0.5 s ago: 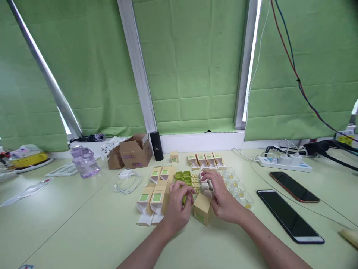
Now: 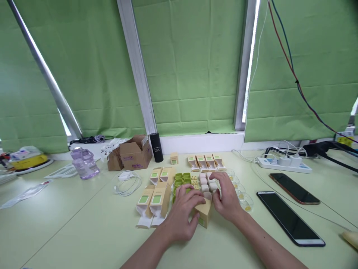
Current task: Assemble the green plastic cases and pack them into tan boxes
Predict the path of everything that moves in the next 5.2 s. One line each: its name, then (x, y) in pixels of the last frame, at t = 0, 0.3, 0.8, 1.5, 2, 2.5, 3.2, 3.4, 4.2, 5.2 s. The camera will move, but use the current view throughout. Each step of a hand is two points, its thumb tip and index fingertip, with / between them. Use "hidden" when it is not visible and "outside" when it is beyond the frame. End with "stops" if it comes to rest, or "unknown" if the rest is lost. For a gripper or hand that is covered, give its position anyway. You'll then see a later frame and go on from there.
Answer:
closed tan box: (203, 211) (204, 212) (193, 185) (173, 161) stops
green plastic case: hidden hidden (188, 201) (188, 201) (188, 201) (188, 201) (188, 201) (188, 201) (189, 202) (197, 192)
left hand: (194, 216)/(206, 205) (200, 219)/(207, 207) (191, 189)/(195, 177) (177, 160)/(175, 155) (176, 163)/(174, 158) unknown
right hand: (217, 193)/(210, 181) (216, 192)/(210, 182) (216, 190)/(210, 180) (213, 190)/(208, 182) (212, 192)/(207, 184) (211, 193)/(205, 185) (210, 194)/(204, 195) (210, 193)/(205, 194) (204, 195)/(201, 192) (203, 198)/(199, 184)

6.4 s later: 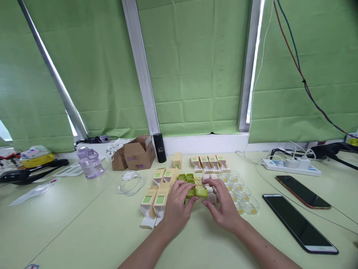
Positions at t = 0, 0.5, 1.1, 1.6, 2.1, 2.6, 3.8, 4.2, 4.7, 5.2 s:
green plastic case: (201, 192) (199, 193) (200, 191) (202, 189) (203, 195) (192, 187) (192, 186) (192, 186) (195, 188) (196, 189)
small yellow plastic loop: (200, 194) (200, 194) (200, 194) (200, 194) (200, 194) (200, 194) (201, 194) (206, 191) (207, 184) (212, 182)
left hand: (196, 195)/(197, 186) (194, 192)/(194, 191) (193, 192)/(195, 195) (194, 194)/(195, 196) (195, 201)/(203, 187) (192, 194)/(191, 181) (194, 193)/(189, 179) (192, 194)/(189, 179) (192, 196)/(192, 182) (193, 197)/(193, 183)
right hand: (206, 199)/(204, 183) (205, 201)/(203, 185) (205, 198)/(203, 186) (205, 195)/(204, 184) (204, 196)/(201, 188) (208, 197)/(202, 197) (208, 198)/(201, 198) (211, 190)/(207, 192) (211, 184)/(207, 183) (214, 180)/(212, 185)

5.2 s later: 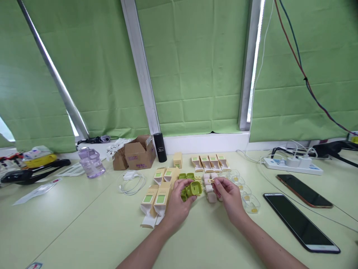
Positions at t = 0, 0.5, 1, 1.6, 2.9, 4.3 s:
green plastic case: (196, 188) (197, 189) (199, 192) (200, 195) (201, 197) (202, 189)
small yellow plastic loop: (213, 181) (208, 185) (204, 191) (203, 194) hidden (197, 190)
left hand: (194, 196)/(193, 183) (193, 197)/(194, 183) (195, 200)/(197, 186) (197, 203)/(200, 188) (198, 204)/(203, 189) (195, 192)/(196, 190)
right hand: (214, 179)/(212, 184) (209, 186)/(209, 183) (207, 191)/(203, 190) (208, 194)/(202, 194) (207, 195)/(202, 198) (209, 196)/(204, 180)

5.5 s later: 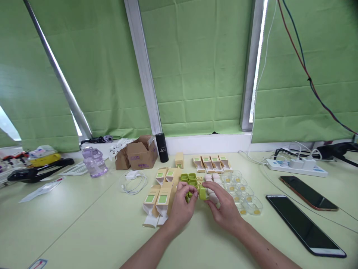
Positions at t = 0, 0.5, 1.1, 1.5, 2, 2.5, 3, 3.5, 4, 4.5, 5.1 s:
left hand: (197, 191)/(197, 196) (196, 191)/(197, 195) (196, 191)/(196, 195) (196, 191)/(196, 195) (196, 191)/(195, 194) (191, 188)/(191, 191) (199, 198)/(199, 184) stops

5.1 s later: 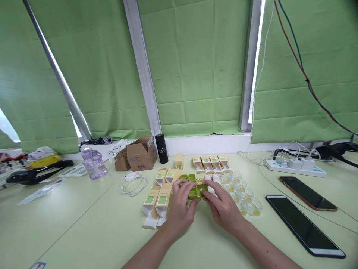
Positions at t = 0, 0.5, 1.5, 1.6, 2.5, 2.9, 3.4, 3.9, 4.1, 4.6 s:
green plastic case: (201, 191) (202, 190) (207, 190) (207, 191) (196, 183) stops
small yellow plastic loop: hidden hidden (211, 192) (209, 194) (191, 183) hidden hidden hidden hidden hidden
pale pink rounded insert: hidden hidden hidden hidden (212, 198) (212, 198) (211, 197) (211, 186) stops
left hand: (197, 197)/(198, 185) (198, 197)/(198, 184) (201, 199)/(210, 181) (202, 198)/(210, 183) (201, 188)/(197, 176) (199, 192)/(192, 178) (199, 193)/(192, 179) (198, 191)/(192, 177) (198, 192)/(193, 177) (199, 193)/(196, 178)
right hand: (209, 197)/(199, 192) (209, 196)/(201, 188) (213, 183)/(211, 189) (212, 183)/(210, 190) (219, 197)/(212, 190) (218, 205)/(212, 196) (217, 202)/(212, 196) (214, 185)/(211, 181) (216, 183)/(212, 182) (214, 186)/(211, 181)

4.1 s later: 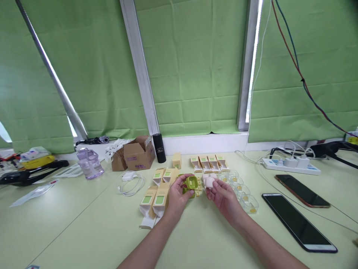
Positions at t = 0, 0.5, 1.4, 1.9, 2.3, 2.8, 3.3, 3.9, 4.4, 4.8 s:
green plastic case: (192, 182) (193, 184) (193, 184) (196, 186) (198, 189) (199, 191) (200, 187) (199, 185) stops
pale pink rounded insert: (209, 182) (209, 184) (209, 186) (205, 186) (204, 188) (204, 189) (206, 186) (204, 187) (201, 189) (202, 190)
left hand: (196, 191)/(191, 176) (196, 192)/(193, 177) (193, 193)/(194, 178) (196, 195)/(196, 180) (198, 198)/(200, 182) (200, 199)/(201, 184) (199, 193)/(198, 178) (199, 194)/(199, 177) (199, 188)/(196, 174) (201, 189)/(199, 177)
right hand: (213, 182)/(209, 181) (211, 185)/(209, 180) (207, 186)/(206, 182) (205, 187)/(204, 184) (205, 186)/(203, 188) (204, 187)/(202, 187) (205, 186)/(203, 182) (204, 188)/(205, 188) (203, 195)/(202, 183) (204, 195)/(197, 186)

